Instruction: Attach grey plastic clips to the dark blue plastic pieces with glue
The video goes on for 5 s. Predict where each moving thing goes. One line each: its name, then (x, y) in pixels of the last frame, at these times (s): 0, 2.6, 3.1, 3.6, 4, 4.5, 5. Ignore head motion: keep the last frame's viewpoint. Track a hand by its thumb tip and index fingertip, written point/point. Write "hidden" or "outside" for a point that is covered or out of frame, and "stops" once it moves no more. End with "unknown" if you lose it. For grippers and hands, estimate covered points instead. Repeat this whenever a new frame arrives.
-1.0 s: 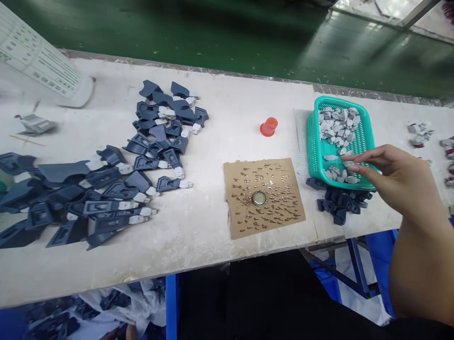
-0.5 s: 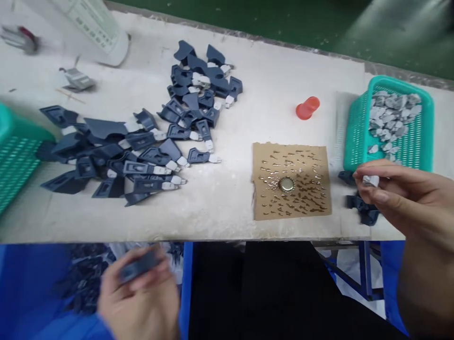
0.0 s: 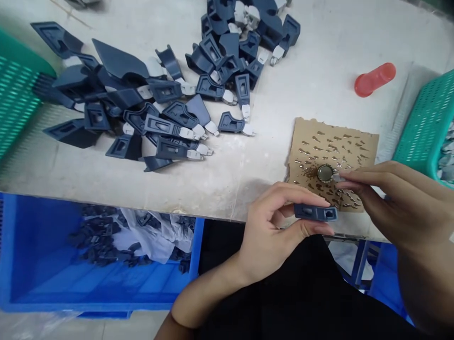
small grey plastic clip: (338, 177) (150, 95) stops
dark blue plastic piece: (315, 212) (133, 117) stops
small grey plastic clip: hidden hidden outside outside (442, 177) (391, 180) (342, 177)
right hand: (341, 186)/(342, 181) (425, 144)/(427, 144) outside outside (446, 181)/(433, 168) (377, 187)/(382, 174) (351, 183)/(349, 176)

